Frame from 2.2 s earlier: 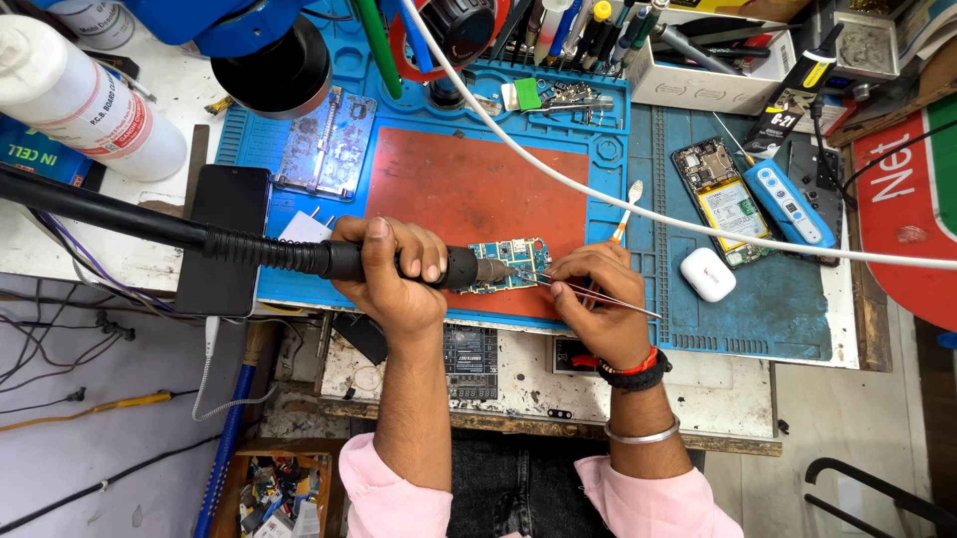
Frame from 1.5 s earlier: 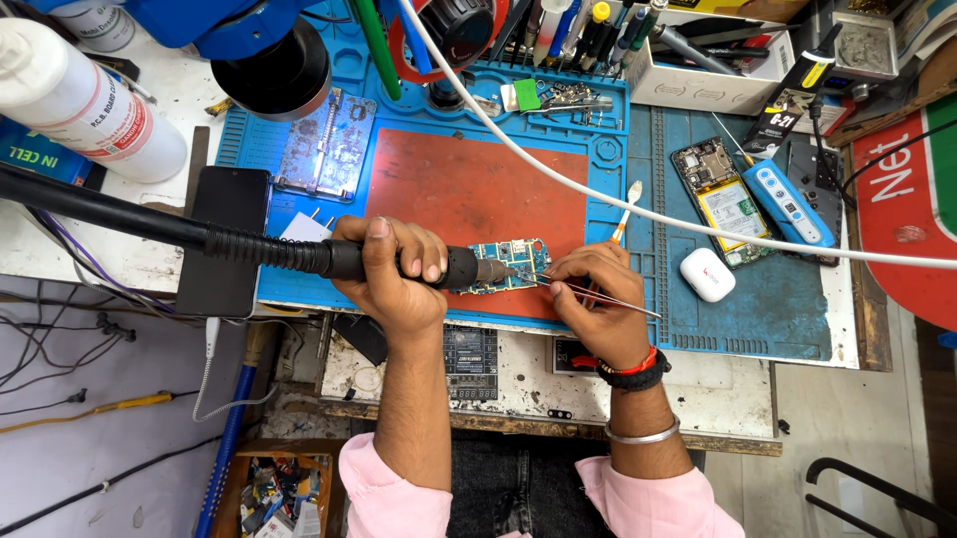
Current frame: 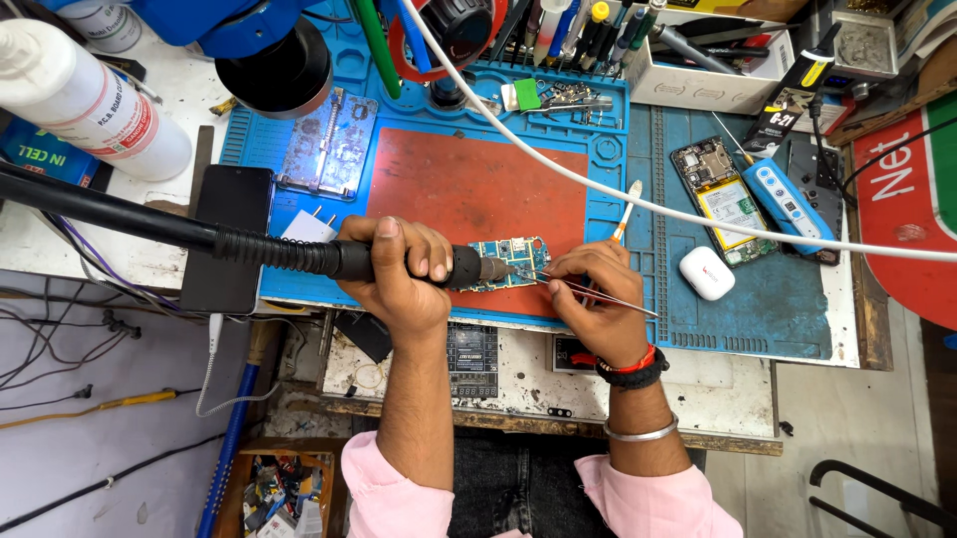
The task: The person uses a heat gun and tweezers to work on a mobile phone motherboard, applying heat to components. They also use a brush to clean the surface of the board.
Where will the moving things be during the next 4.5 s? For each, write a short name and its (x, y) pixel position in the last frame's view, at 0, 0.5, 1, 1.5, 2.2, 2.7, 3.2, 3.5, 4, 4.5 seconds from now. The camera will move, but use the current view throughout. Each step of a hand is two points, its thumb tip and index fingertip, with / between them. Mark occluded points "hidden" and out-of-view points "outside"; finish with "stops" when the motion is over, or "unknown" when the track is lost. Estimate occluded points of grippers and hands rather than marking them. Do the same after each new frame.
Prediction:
left hand: (388, 221)/(390, 239) (391, 220)/(393, 242) (390, 220)/(392, 242) (393, 223)/(393, 241) (404, 219)/(404, 245) (409, 219)/(405, 242) (405, 222)/(404, 243) (404, 225)/(401, 248) stops

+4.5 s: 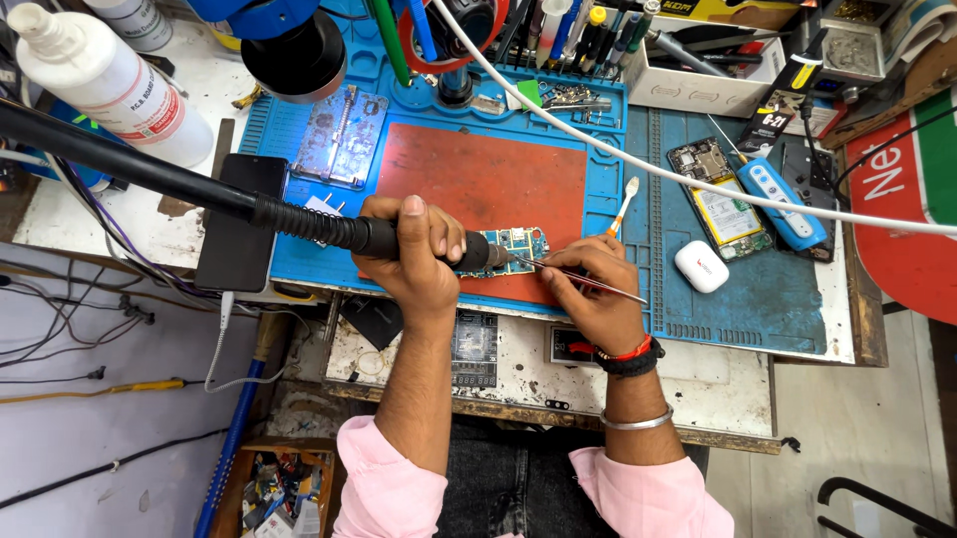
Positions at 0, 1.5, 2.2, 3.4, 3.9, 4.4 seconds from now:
black hot air gun: (384, 239) (384, 241) (384, 242) (401, 229) stops
left hand: (411, 199)/(410, 222) (411, 199)/(408, 223) (411, 200)/(408, 224) (447, 195)/(439, 219) stops

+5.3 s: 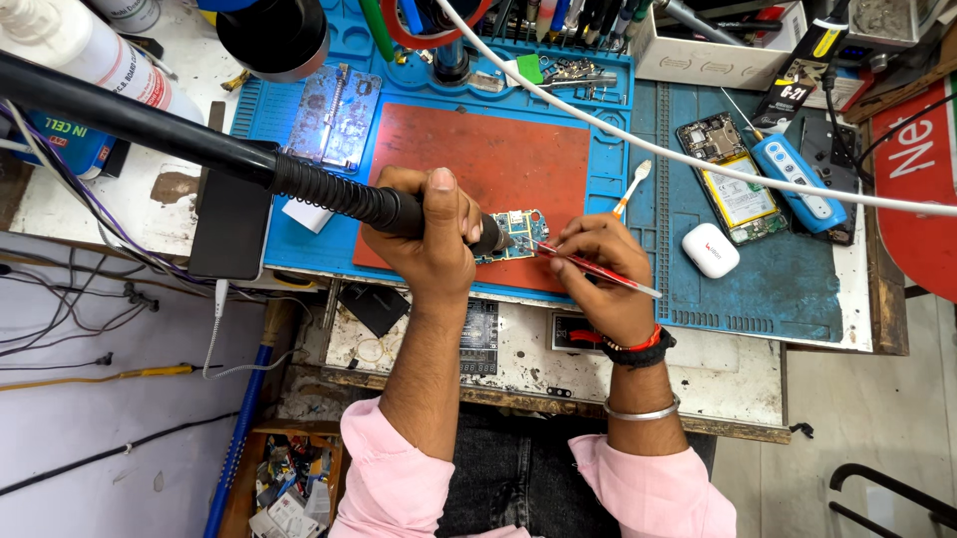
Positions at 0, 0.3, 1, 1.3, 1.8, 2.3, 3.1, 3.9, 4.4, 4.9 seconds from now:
black hot air gun: (393, 211) (396, 211) (397, 212) (400, 211) (401, 211) (408, 209) (411, 210) (409, 200) (406, 196) (401, 190)
red metal tweezers: (595, 269) (592, 271) (592, 270) (591, 270) (593, 267) (595, 265) (609, 265) (616, 279) (615, 259) (611, 261)
left hand: (441, 174)/(434, 198) (446, 173)/(435, 198) (446, 175)/(438, 200) (450, 174)/(442, 199) (453, 175)/(442, 200) (462, 175)/(452, 197) (465, 177)/(453, 199) (462, 166)/(451, 190) (454, 159)/(444, 189) (426, 143)/(422, 177)
right hand: (554, 262)/(560, 252) (549, 263)/(560, 259) (549, 262)/(567, 260) (546, 262)/(569, 262) (545, 264)/(573, 264) (550, 258)/(572, 257) (571, 253)/(588, 250) (672, 258)/(618, 250) (652, 248)/(606, 233) (637, 250)/(600, 234)

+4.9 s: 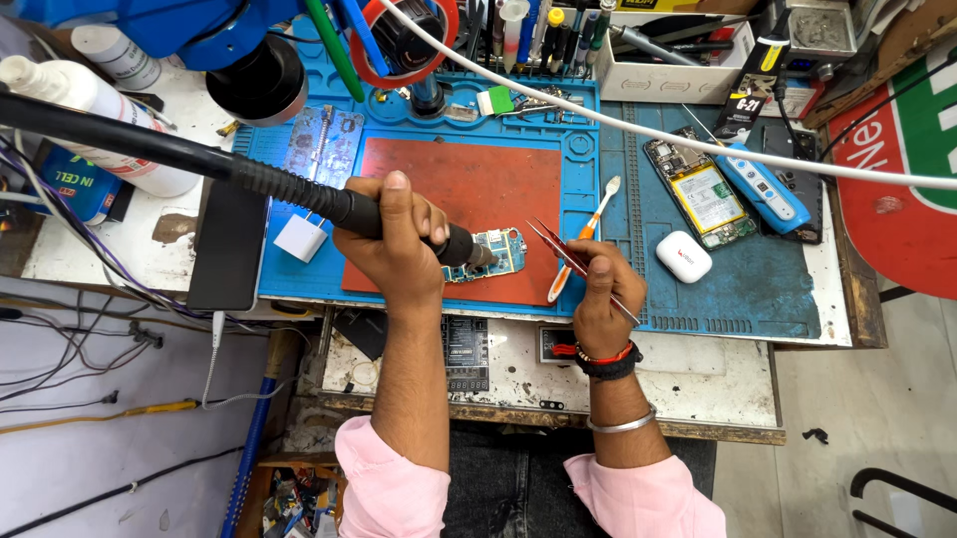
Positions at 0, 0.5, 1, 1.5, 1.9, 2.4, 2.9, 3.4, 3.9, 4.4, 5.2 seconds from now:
red metal tweezers: (583, 271) (575, 282) (570, 285) (575, 269) (573, 268) (574, 275) (579, 283) (561, 288) (564, 289) (555, 289) (558, 295)
left hand: (396, 174)/(395, 205) (401, 174)/(399, 205) (422, 182)/(417, 215) (417, 181)/(412, 213) (418, 189)/(412, 216) stops
right hand: (603, 258)/(572, 246) (561, 260)/(559, 253) (562, 259)/(553, 263) (590, 276)/(561, 240) (552, 263)/(553, 249) (554, 268)/(554, 250) (557, 276)/(552, 262) (535, 281)/(531, 273) (535, 283)/(531, 277) (529, 286)/(524, 280) (526, 289)/(522, 284)

